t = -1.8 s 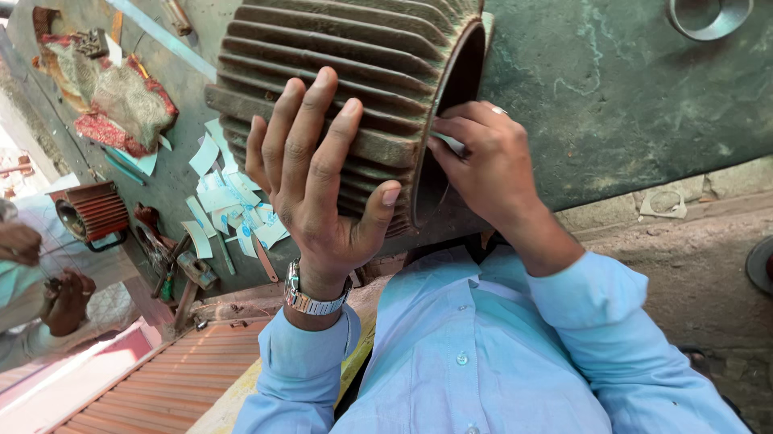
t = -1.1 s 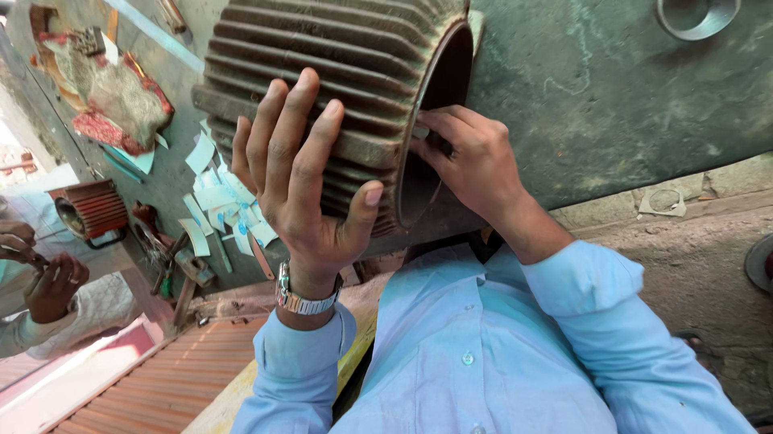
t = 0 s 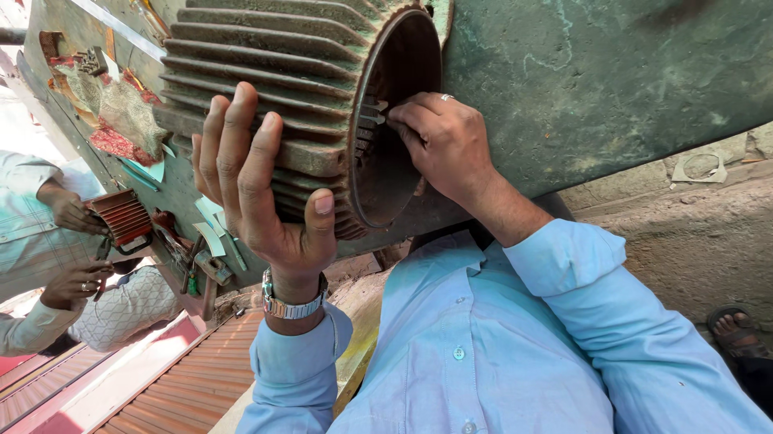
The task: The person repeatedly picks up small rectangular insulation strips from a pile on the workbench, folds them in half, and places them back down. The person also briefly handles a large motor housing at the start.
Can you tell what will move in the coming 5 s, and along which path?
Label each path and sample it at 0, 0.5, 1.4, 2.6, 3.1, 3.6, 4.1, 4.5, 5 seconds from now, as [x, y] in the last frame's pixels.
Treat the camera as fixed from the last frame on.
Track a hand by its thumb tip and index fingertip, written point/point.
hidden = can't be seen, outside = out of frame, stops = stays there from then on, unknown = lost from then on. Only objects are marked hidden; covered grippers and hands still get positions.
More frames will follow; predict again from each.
large finned motor housing: [302, 111] [307, 125] [372, 132] [440, 119] [334, 102] [342, 104] [346, 111] [335, 108] [326, 107]
left hand: [320, 193]/[274, 116] [169, 174]/[179, 131] [278, 180]/[283, 163] [345, 171]/[347, 149] [328, 167]/[329, 140] unknown
right hand: [395, 124]/[395, 116] [424, 127]/[422, 116] [512, 140]/[500, 136] [568, 164]/[586, 136] [455, 103]/[449, 85] [444, 116]/[450, 99] [444, 103]/[453, 91] [432, 100]/[438, 87] [428, 103]/[428, 97]

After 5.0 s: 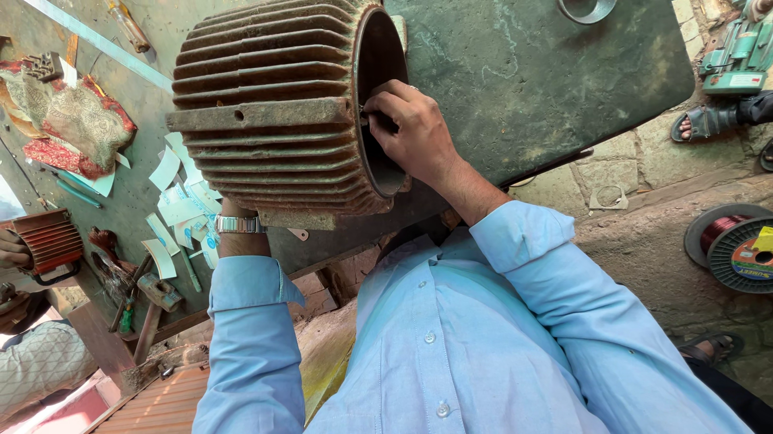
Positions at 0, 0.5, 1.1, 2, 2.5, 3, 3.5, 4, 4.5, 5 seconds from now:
large finned motor housing: [287, 111] [293, 109] [289, 96] [300, 91] [301, 87] [313, 90] [312, 95] [308, 96] [310, 95] [314, 90]
right hand: [371, 116]/[371, 111] [376, 120]/[371, 110] [370, 116]/[367, 108] [384, 125]/[373, 107] [388, 124]/[374, 100] [401, 116]/[389, 94] [385, 107]/[386, 97] [383, 101]/[388, 93] [390, 101]/[386, 93] [396, 91]/[388, 86]

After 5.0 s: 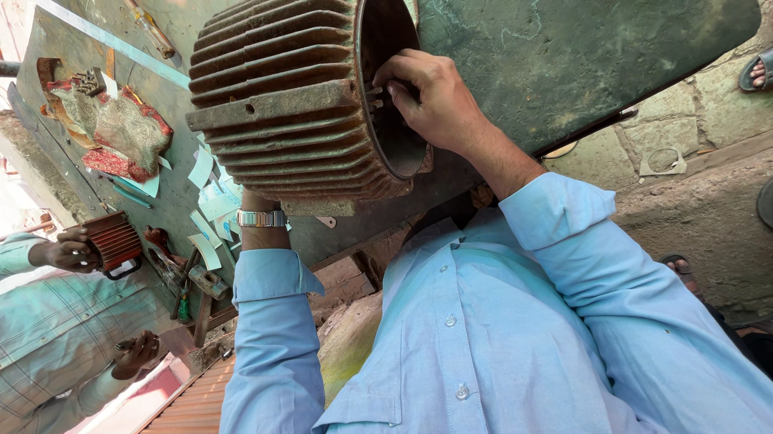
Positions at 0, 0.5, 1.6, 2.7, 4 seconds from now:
large finned motor housing: [302, 99] [304, 94] [312, 86] [314, 117] [314, 117]
right hand: [389, 84]/[380, 80] [382, 90]/[380, 84] [392, 81]/[390, 71] [492, 145]/[492, 110] [518, 341]/[545, 343]

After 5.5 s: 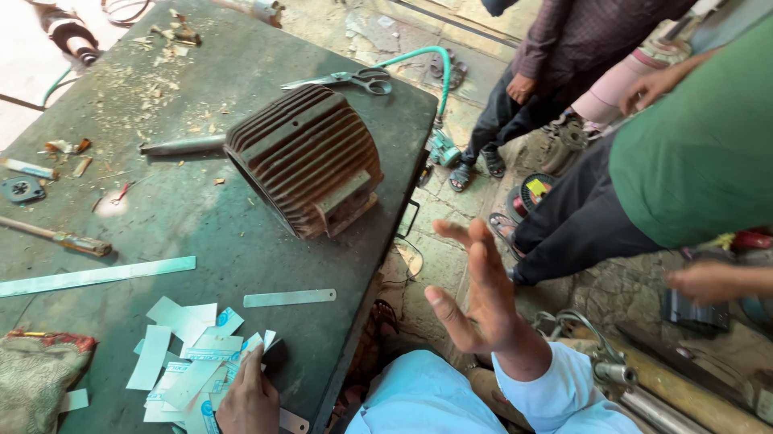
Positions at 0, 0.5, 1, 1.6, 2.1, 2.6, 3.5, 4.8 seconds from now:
short steel ruler: [290, 298] [290, 298] [295, 310] [308, 283] [296, 385] [283, 397] [279, 400] [258, 413]
white insulation paper strip: [256, 346] [264, 369] [271, 373] [269, 410] [302, 415] [293, 423] [295, 420] [289, 426]
left hand: [257, 373]/[257, 343] [267, 393]/[267, 374] [272, 375]/[260, 381] [250, 393]/[264, 367] [292, 406]/[293, 390] [285, 413]/[284, 397] [285, 409]/[282, 397] [277, 399]/[278, 392]
right hand: [433, 287]/[476, 246] [360, 302]/[337, 283] [320, 316]/[311, 304] [322, 290]/[321, 292] [310, 385]/[303, 371] [302, 396]/[298, 393] [301, 397]/[290, 389] [272, 407]/[256, 410]

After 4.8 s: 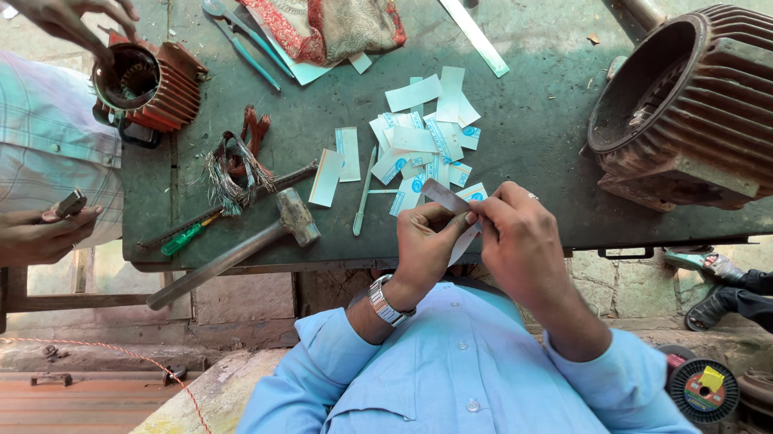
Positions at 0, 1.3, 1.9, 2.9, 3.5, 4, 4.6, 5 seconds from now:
short steel ruler: [459, 206] [561, 201] [540, 223] [561, 195] [557, 199] [561, 203] [569, 212] [570, 221]
white insulation paper strip: [464, 240] [473, 241] [476, 231] [492, 236] [495, 242] [500, 268] [497, 256] [499, 265]
left hand: [471, 215]/[474, 212] [477, 222]/[475, 211] [474, 231]/[479, 218] [486, 242]/[485, 226] [489, 239]/[482, 229] [491, 257]/[492, 241] [496, 241]/[487, 232] [501, 250]/[495, 243]
right hand: [482, 217]/[473, 205] [493, 229]/[495, 216] [482, 227]/[488, 220] [504, 233]/[503, 228] [502, 240]/[501, 231] [508, 242]/[504, 238] [505, 247]/[509, 238] [514, 252]/[513, 245]

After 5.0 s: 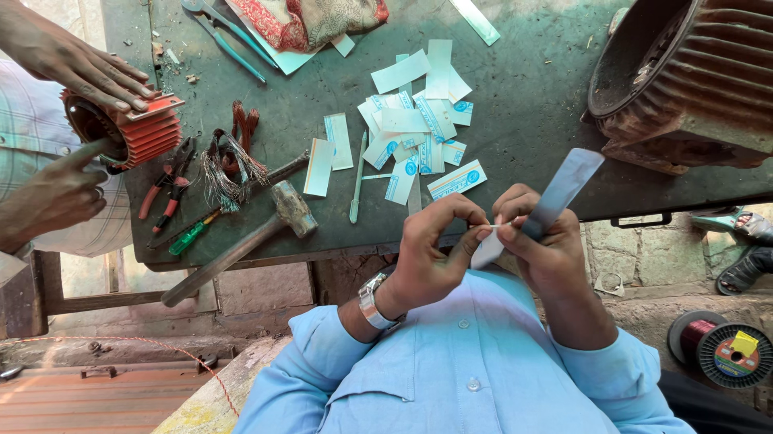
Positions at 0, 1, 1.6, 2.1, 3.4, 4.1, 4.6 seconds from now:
short steel ruler: [558, 197] [558, 167] [481, 194] [482, 192] hidden [400, 209] [383, 141]
white insulation paper strip: [487, 247] [485, 238] [485, 237] [486, 234] [449, 219] [385, 283] [346, 183]
left hand: [487, 231]/[480, 225] [476, 220]/[474, 216] [476, 217]/[469, 211] [484, 216]/[481, 208] [430, 205]/[428, 203] [405, 260]/[387, 249] [312, 225]/[302, 185]
right hand: [502, 232]/[501, 226] [517, 205]/[499, 206] [505, 221]/[481, 192] [496, 213]/[474, 189] [524, 206]/[505, 175] [416, 242]/[400, 217] [370, 180]/[373, 152]

